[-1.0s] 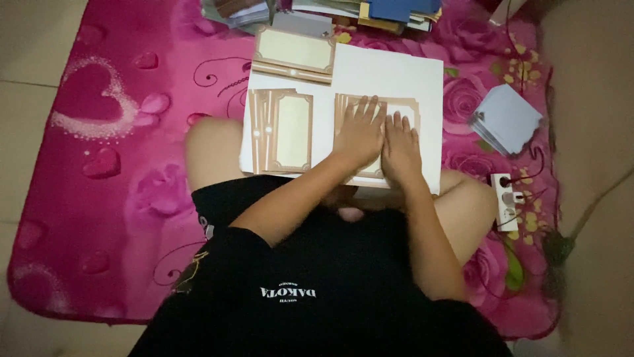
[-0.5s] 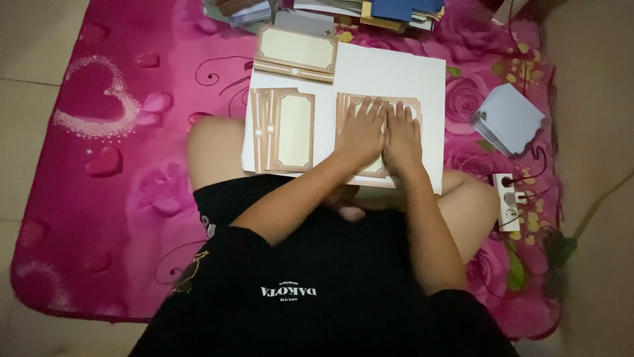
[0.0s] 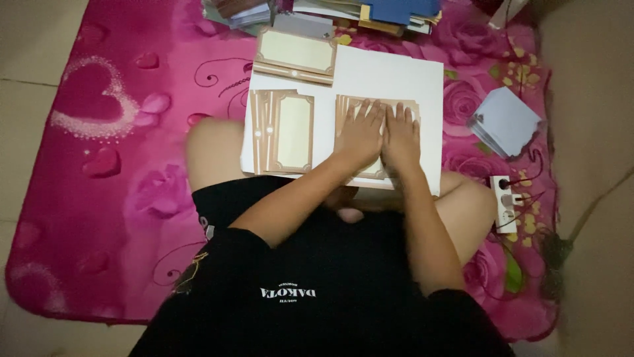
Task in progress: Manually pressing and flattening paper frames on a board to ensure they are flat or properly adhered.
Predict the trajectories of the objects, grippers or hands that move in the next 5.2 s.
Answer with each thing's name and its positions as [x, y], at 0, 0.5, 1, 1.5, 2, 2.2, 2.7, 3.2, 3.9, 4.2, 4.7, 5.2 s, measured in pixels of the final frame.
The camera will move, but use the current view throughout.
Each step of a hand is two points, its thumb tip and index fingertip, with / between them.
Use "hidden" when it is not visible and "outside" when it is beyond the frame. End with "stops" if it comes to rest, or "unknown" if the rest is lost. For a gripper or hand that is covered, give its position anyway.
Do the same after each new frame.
right hand: [386, 129]/[390, 107] [387, 135]/[389, 114] [384, 140]/[387, 118] [383, 149]/[384, 126] [383, 146]/[387, 125] [388, 135]/[390, 113] [384, 141]/[389, 120] [384, 151]/[388, 128] [385, 134]/[388, 111] [385, 141]/[388, 120] [385, 136]/[389, 113] [388, 128]/[390, 106]

